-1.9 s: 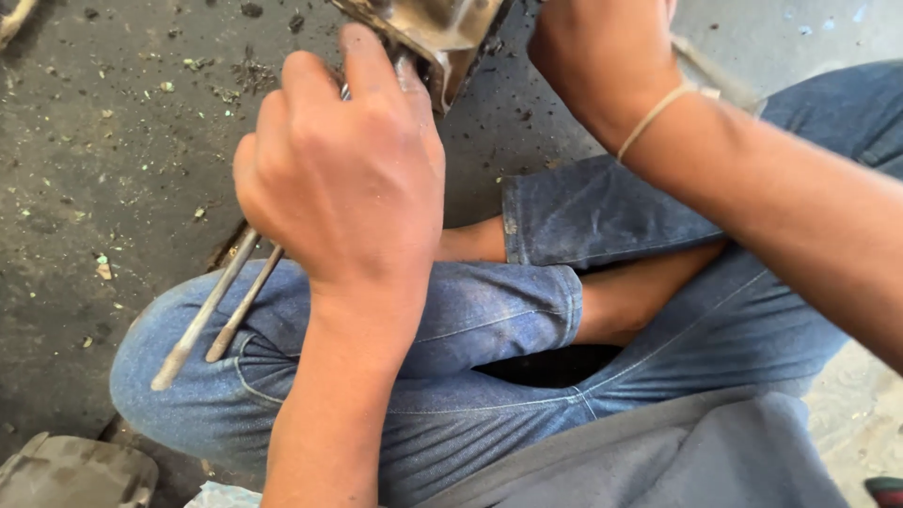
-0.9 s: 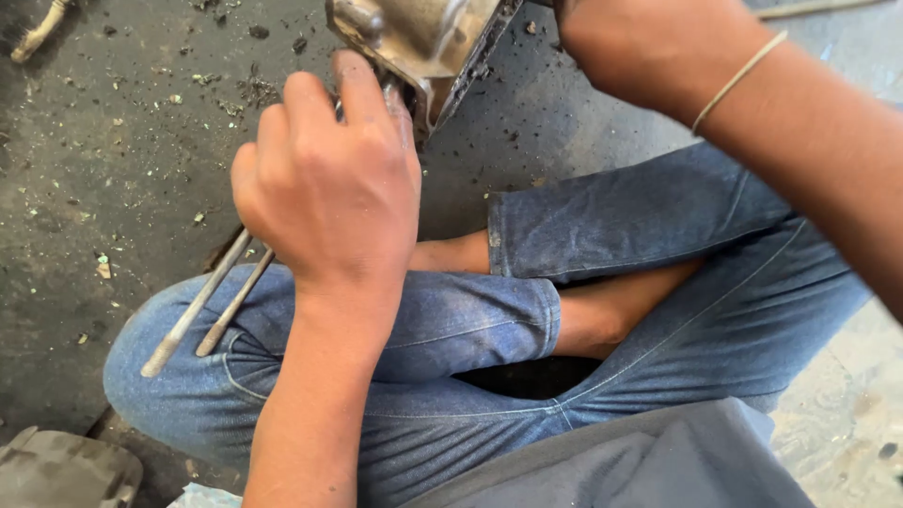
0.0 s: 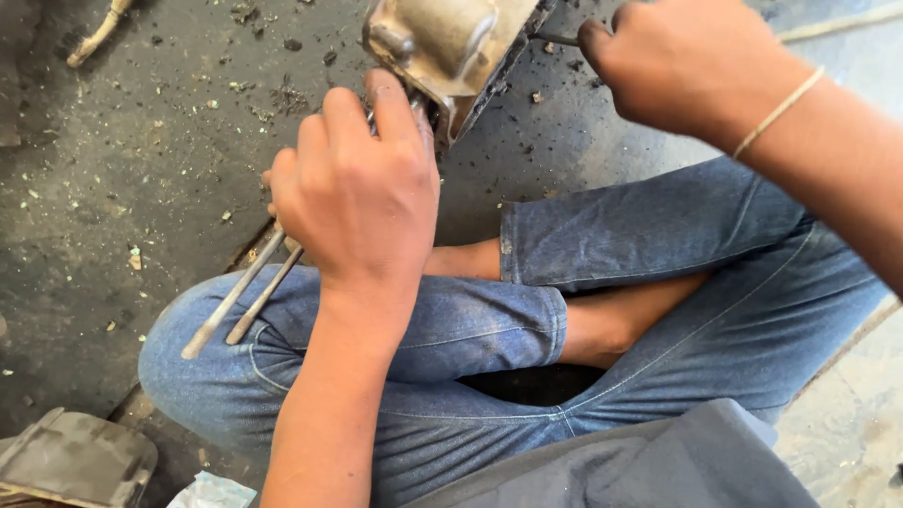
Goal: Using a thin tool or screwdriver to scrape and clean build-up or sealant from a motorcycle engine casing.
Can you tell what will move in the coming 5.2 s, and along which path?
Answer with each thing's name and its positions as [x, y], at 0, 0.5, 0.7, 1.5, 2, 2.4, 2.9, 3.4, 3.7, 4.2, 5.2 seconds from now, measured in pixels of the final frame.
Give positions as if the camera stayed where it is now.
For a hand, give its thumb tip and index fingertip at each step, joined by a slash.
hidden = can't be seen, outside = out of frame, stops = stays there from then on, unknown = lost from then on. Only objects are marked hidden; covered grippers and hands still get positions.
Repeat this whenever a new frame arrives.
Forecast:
dirty engine crankcase half with long studs: [451, 42] [448, 45] [443, 45] [449, 42] [450, 43] [457, 44] [469, 32] [461, 38] [461, 43] [445, 57] [441, 59]
long thin metal scraping tool: [727, 40] [690, 84] [653, 105] [653, 102] [649, 106] [653, 103] [705, 45] [692, 99] [669, 106] [647, 132] [632, 126]
left hand: [390, 109]/[369, 87] [393, 106]/[368, 81] [390, 108]/[365, 79] [395, 120]/[367, 85] [392, 119]/[366, 89] [399, 124]/[372, 91] [402, 124]/[378, 91] [399, 123]/[374, 93] [397, 119]/[372, 90] [388, 116]/[365, 89] [384, 110]/[361, 91]
right hand: [621, 62]/[623, 58] [606, 67]/[593, 24] [581, 76]/[579, 50] [589, 78]/[577, 45] [595, 79]/[585, 47] [594, 86]/[568, 33] [650, 80]/[610, 69] [610, 70]/[613, 64] [571, 95]/[571, 78] [558, 103]/[561, 84] [550, 107]/[546, 94]

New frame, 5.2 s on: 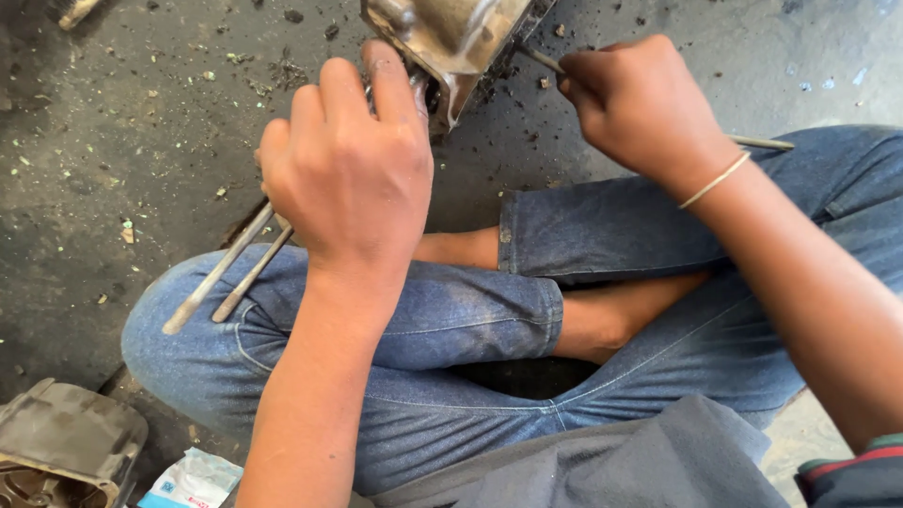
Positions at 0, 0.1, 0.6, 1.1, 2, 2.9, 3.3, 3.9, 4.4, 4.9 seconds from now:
dirty engine crankcase half with long studs: [449, 31] [451, 33] [453, 30] [454, 27] [470, 22] [467, 31] stops
long thin metal scraping tool: [652, 113] [645, 118] [635, 133] [629, 136] [625, 151] [625, 140] [609, 151] [599, 151] [602, 123] [592, 128]
left hand: [388, 84]/[364, 63] [387, 83]/[367, 62] [392, 91]/[366, 66] [390, 85]/[368, 59] [407, 86]/[380, 58] [399, 93]/[380, 53] [406, 102]/[384, 62] [416, 87]/[384, 59] [401, 96]/[383, 58] [405, 95]/[381, 58]
right hand: [566, 91]/[562, 77] [555, 89]/[565, 89] [546, 119]/[545, 111] [542, 116]/[537, 102] [544, 139]/[534, 115] [541, 124]/[539, 119] [526, 123]/[526, 107] [515, 135]/[516, 119] [536, 106]/[538, 86] [524, 110]/[509, 79]

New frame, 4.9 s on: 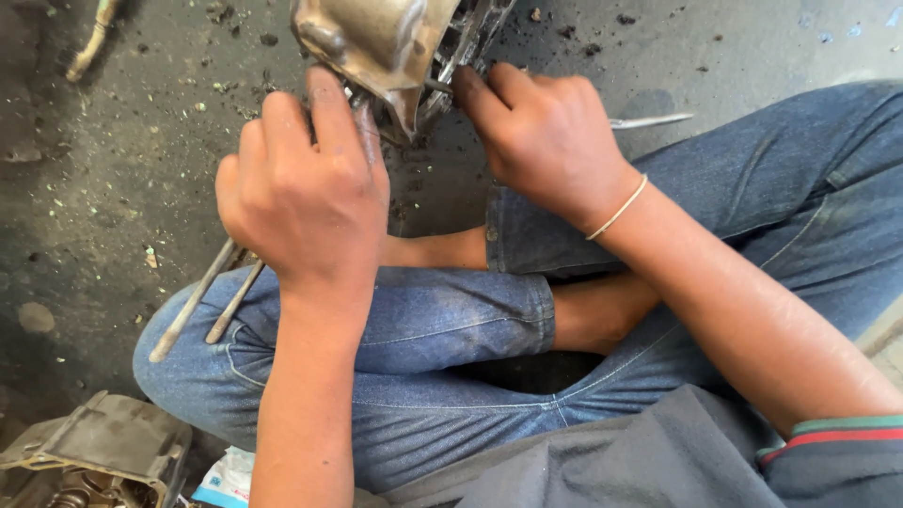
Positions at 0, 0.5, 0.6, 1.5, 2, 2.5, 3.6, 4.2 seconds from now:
dirty engine crankcase half with long studs: [395, 40] [403, 34] [404, 39] [405, 41] [409, 38] [406, 40] [403, 56] [376, 64]
long thin metal scraping tool: [559, 116] [582, 108] [577, 117] [573, 126] [595, 117] [595, 118] [570, 134] [550, 141]
left hand: [344, 118]/[312, 85] [343, 115]/[312, 87] [346, 111]/[314, 90] [354, 117]/[318, 91] [352, 122]/[319, 90] [357, 122]/[323, 90] [356, 125]/[317, 94] [309, 121]/[298, 118]
right hand: [484, 107]/[462, 77] [512, 90]/[499, 55] [513, 93]/[499, 58] [505, 106]/[494, 62] [527, 100]/[519, 65] [518, 102]/[506, 58] [493, 112]/[483, 83] [480, 115]/[472, 95]

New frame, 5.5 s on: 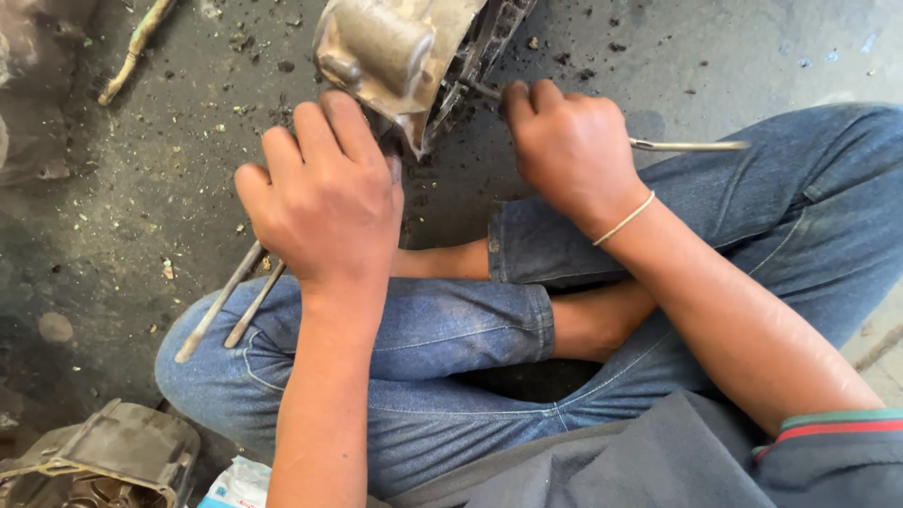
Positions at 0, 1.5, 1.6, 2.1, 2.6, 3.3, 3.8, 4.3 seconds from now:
dirty engine crankcase half with long studs: [413, 49] [419, 35] [422, 32] [425, 34] [413, 37] [433, 15] [436, 12] [431, 22]
long thin metal scraping tool: [600, 133] [584, 129] [583, 129] [572, 135] [578, 78] [588, 84] [564, 124] [558, 138]
left hand: [324, 140]/[326, 128] [376, 147]/[346, 132] [377, 148]/[346, 129] [373, 156]/[345, 131] [376, 150]/[347, 129] [380, 161]/[345, 132] [376, 156]/[339, 128] [376, 156]/[335, 118]
right hand: [525, 122]/[518, 93] [510, 113]/[513, 84] [513, 116]/[513, 77] [510, 134]/[503, 100] [511, 88]/[501, 56] [505, 98]/[497, 71] [508, 130]/[501, 105] [498, 140]/[491, 110]

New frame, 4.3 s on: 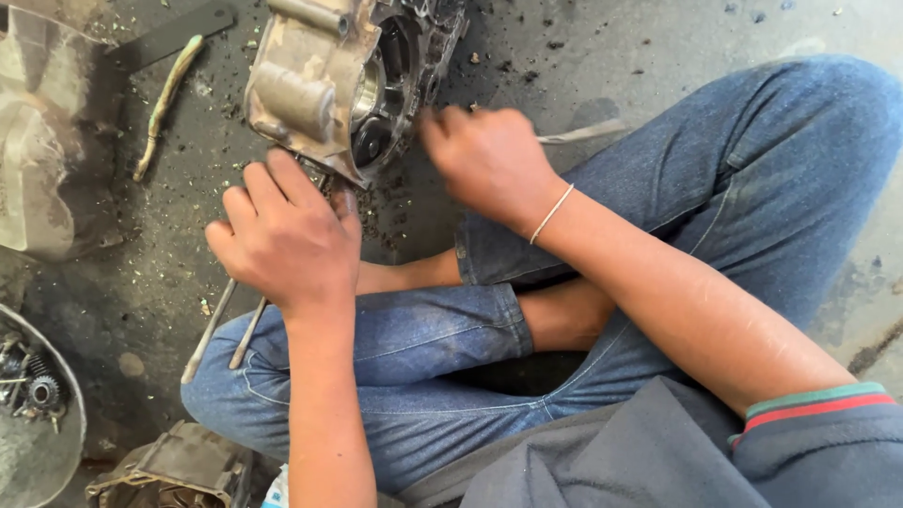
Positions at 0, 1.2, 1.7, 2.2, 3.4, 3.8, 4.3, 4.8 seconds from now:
dirty engine crankcase half with long studs: [350, 71] [352, 57] [353, 50] [351, 44] [364, 25] [377, 24] [376, 17] [376, 41]
long thin metal scraping tool: [501, 141] [512, 134] [498, 136] [597, 50] outside outside outside outside
left hand: [334, 193]/[280, 173] [333, 194]/[282, 178] [336, 193]/[286, 181] [329, 190]/[285, 183] [365, 166]/[280, 183] [375, 169]/[292, 174] stops
right hand: [445, 155]/[432, 129] [447, 142]/[441, 117] [436, 147]/[417, 109] [505, 40]/[517, 25] outside outside outside outside

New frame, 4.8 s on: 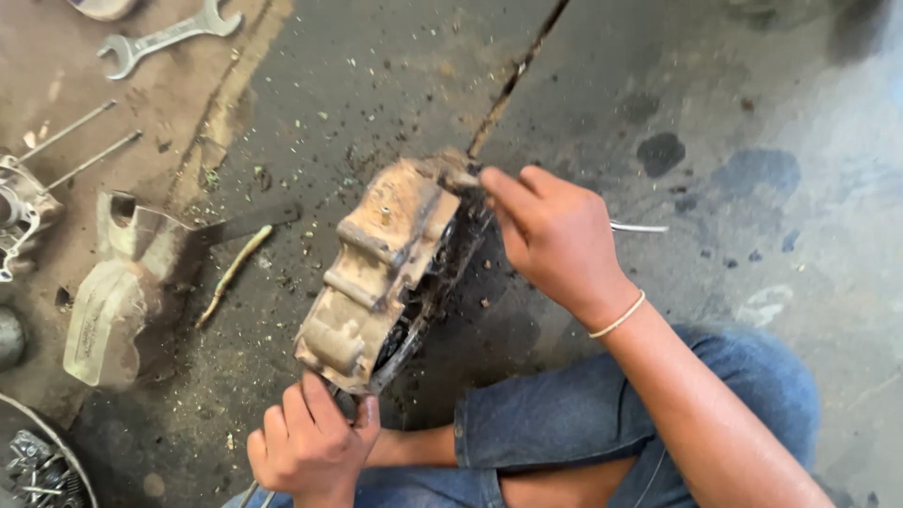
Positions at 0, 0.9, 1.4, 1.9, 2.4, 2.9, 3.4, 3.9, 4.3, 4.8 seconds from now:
dirty engine crankcase half with long studs: [388, 272] [384, 282] [390, 279] [383, 286] [383, 290] [388, 284] [389, 287] [388, 282] [383, 280] [379, 277]
long thin metal scraping tool: [564, 209] [541, 152] [561, 130] [503, 213] [469, 204] [577, 185] [567, 173] [542, 184] [519, 217] [525, 262]
right hand: [497, 200]/[490, 170] [466, 180]/[433, 156] [484, 146]/[462, 130] [445, 206]/[411, 173] [439, 203]/[398, 172] [496, 195]/[443, 173] [486, 189]/[434, 169] [461, 179]/[447, 164] [455, 230]/[407, 208] [430, 267]/[391, 232]

